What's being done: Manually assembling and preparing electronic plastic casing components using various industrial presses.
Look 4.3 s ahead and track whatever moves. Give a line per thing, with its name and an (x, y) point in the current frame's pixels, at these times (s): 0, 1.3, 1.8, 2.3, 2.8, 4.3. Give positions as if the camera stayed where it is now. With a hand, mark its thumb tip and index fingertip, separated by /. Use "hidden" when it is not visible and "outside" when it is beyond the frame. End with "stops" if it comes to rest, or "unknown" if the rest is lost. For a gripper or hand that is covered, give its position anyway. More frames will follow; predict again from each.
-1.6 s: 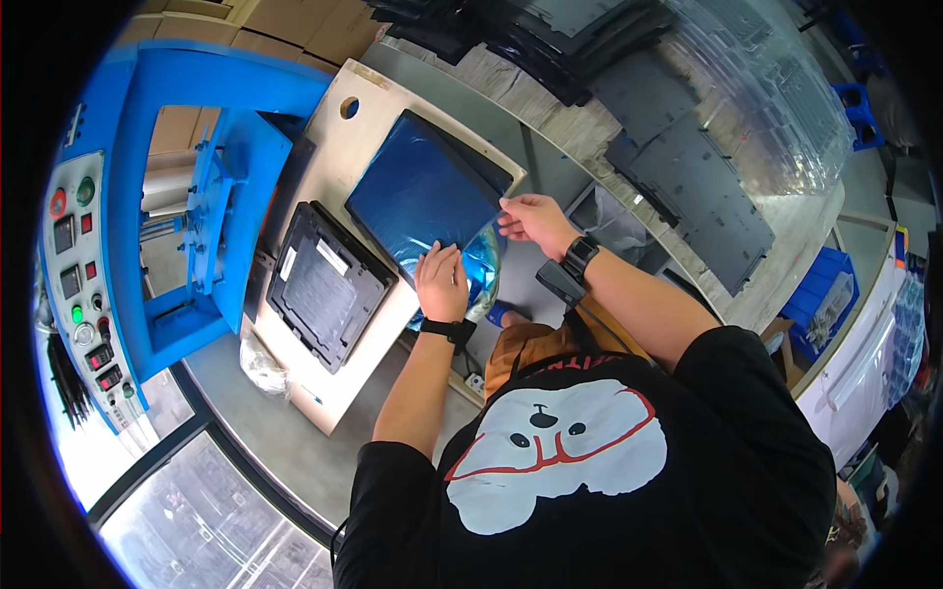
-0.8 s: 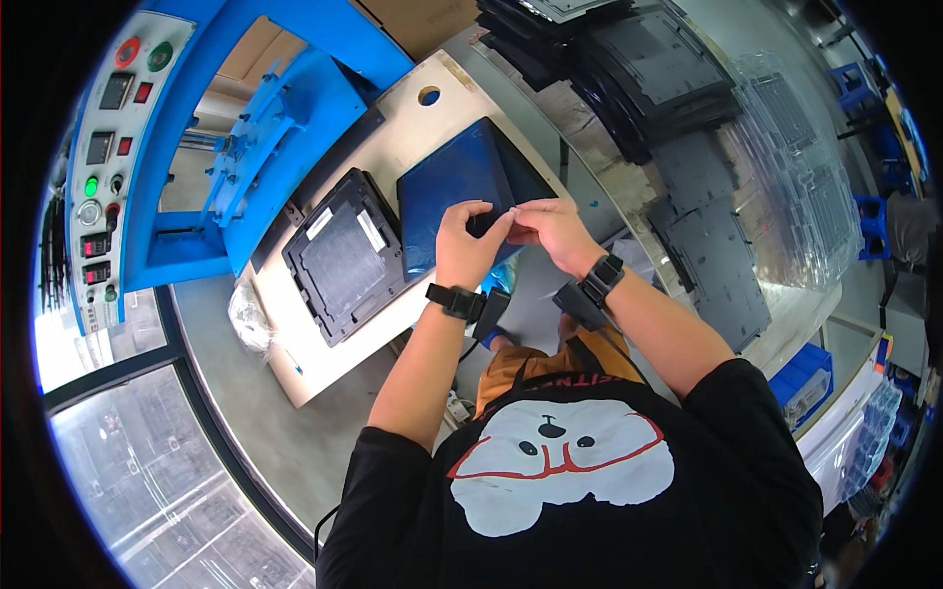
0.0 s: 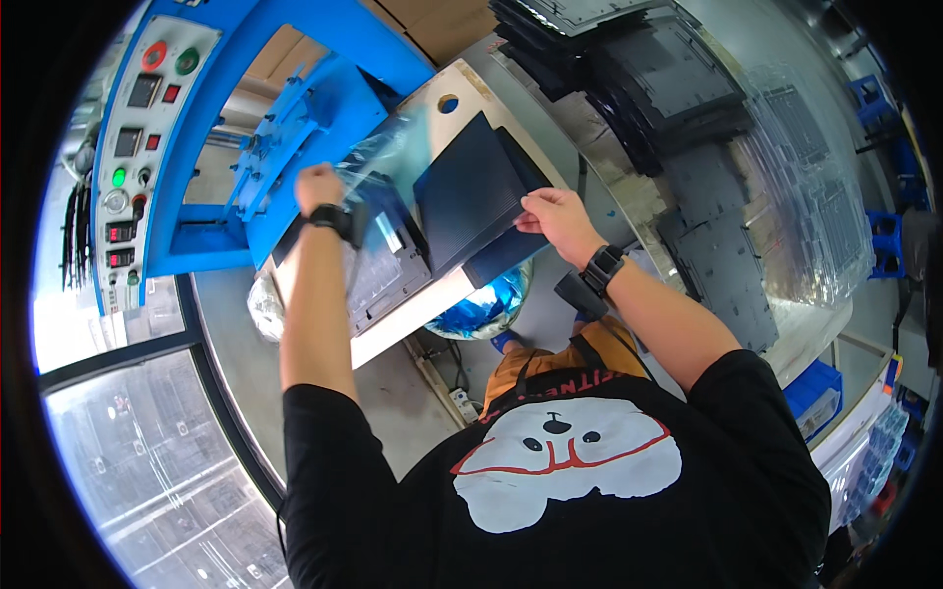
black ribbed cover panel: (469, 194) (436, 227) (296, 308) (249, 292) (363, 270) (365, 258)
left hand: (328, 164)/(327, 169) (481, 340)/(477, 323) (340, 395)/(314, 362) (279, 323)/(279, 318) (331, 313)/(332, 313) (346, 294)/(322, 260)
right hand: (524, 199)/(519, 205) (475, 227)/(476, 216) (291, 269)/(311, 280) (211, 295)/(224, 276) (412, 232)/(416, 230) (396, 232)/(387, 201)

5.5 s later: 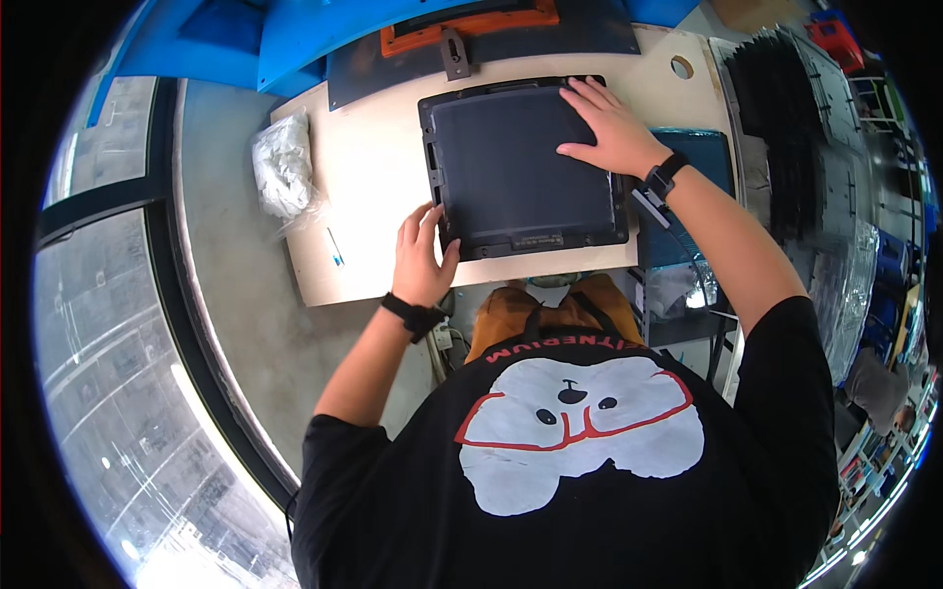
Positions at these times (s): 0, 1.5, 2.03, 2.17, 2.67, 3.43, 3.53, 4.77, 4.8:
left hand: (454, 243)/(439, 206) (487, 258)/(450, 233) (468, 227)/(448, 223) (468, 223)/(450, 222) (461, 195)/(457, 204) (443, 201)/(431, 199) (443, 204)/(421, 190) (455, 208)/(430, 192) (455, 208)/(430, 193)
right hand: (566, 146)/(566, 90) (465, 110)/(455, 95) (451, 111)/(454, 92) (441, 112)/(454, 91) (445, 114)/(452, 97) (618, 176)/(623, 169) (612, 189)/(616, 184) (609, 182)/(616, 173) (609, 181)/(617, 172)

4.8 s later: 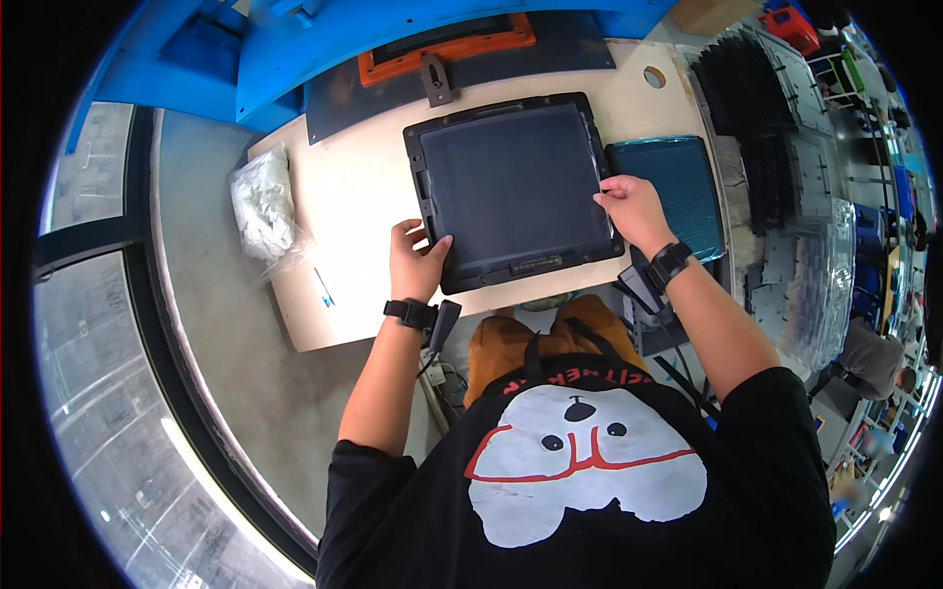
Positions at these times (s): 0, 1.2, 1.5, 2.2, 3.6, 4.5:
black ribbed cover panel: (511, 191) (507, 189) (512, 187) (505, 192) (514, 179) (490, 191)
left hand: (446, 238)/(418, 224) (442, 251)/(411, 218) (436, 233)/(405, 209) (555, 229)/(552, 132) (580, 234)/(566, 142) (569, 236)/(560, 150)
right hand: (596, 195)/(602, 186) (591, 198)/(593, 193) (597, 192)/(602, 170) (590, 201)/(564, 131) (584, 206)/(579, 195) (571, 217)/(574, 209)

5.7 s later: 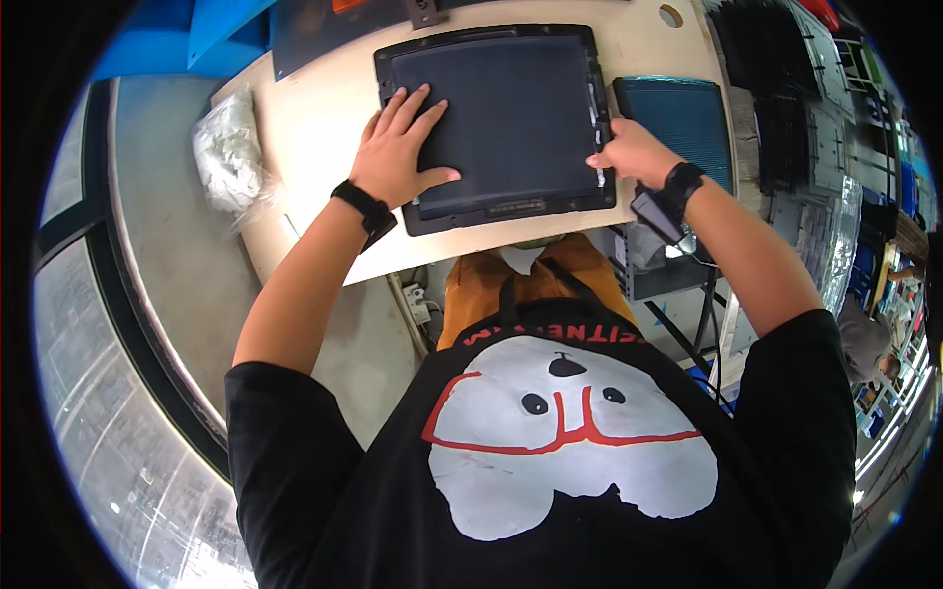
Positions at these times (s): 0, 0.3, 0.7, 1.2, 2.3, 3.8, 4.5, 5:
left hand: (449, 171)/(443, 103) (383, 202)/(373, 180) (460, 231)/(396, 174) (425, 182)/(406, 168) (503, 173)/(480, 91) (505, 172)/(476, 88) (506, 175)/(482, 87) (495, 159)/(471, 75)
right hand: (593, 159)/(600, 148) (619, 157)/(633, 135) (449, 100)/(452, 51) (438, 64)/(441, 41) (509, 131)/(524, 72) (522, 164)/(533, 99) (495, 136)/(501, 74) (484, 125)/(490, 68)

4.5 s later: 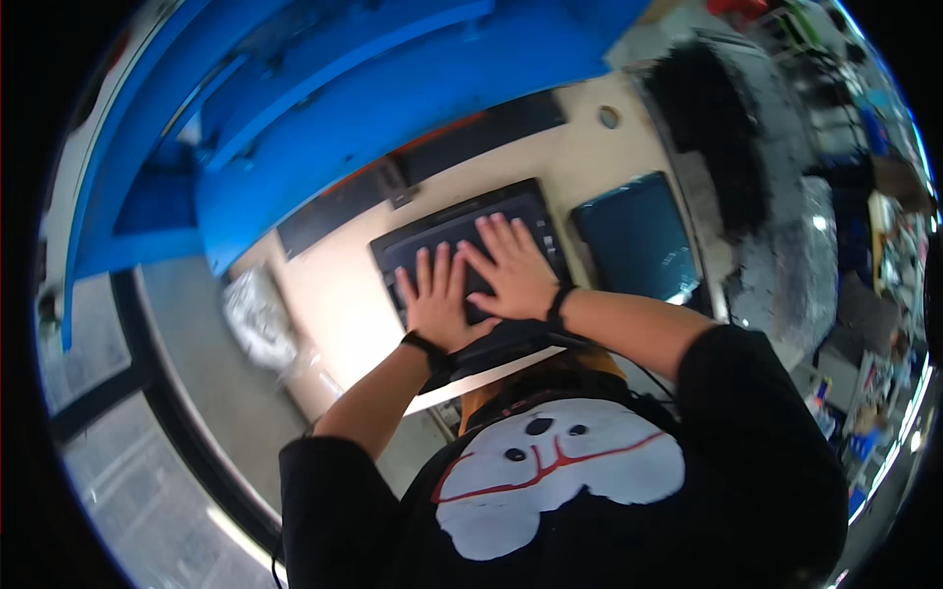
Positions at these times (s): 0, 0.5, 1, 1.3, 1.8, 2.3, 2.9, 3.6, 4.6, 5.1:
black ribbed cover panel: (471, 280) (478, 275) (474, 287) (477, 281) (476, 286) (471, 278) (510, 349) (467, 320) (429, 315) (429, 315)
grey inner plate: hidden hidden hidden hidden hidden hidden hidden (468, 323) (432, 314) (432, 314)
left hand: (493, 322)/(456, 254) (482, 308)/(444, 243) (425, 343)/(420, 323) (435, 338)/(413, 317) (417, 313)/(415, 317) (413, 311)/(406, 320) (419, 392)/(382, 362) (394, 304)/(395, 319) (385, 458)/(379, 452) unknown
right hand: (476, 297)/(467, 243) (465, 286)/(457, 236) (538, 289)/(544, 290) (546, 268)/(558, 258) (552, 265)/(556, 276) (548, 269)/(544, 268) (604, 331)/(592, 284) (512, 239)/(542, 244) (345, 112)/(355, 92) (341, 102)/(349, 92)

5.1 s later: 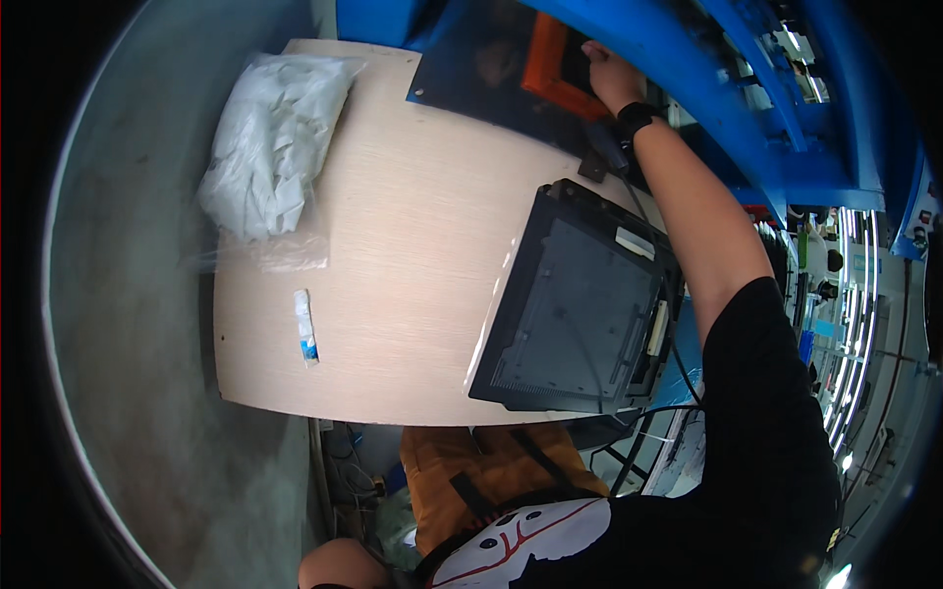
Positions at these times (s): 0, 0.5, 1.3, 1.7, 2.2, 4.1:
black cover panel: (586, 62) (576, 67) (597, 59) (523, 101) (256, 229) (769, 352)
right hand: (581, 47)/(584, 48) (584, 46)/(582, 45) (595, 44)/(595, 42) (520, 143)/(519, 136) outside (742, 367)/(735, 375)

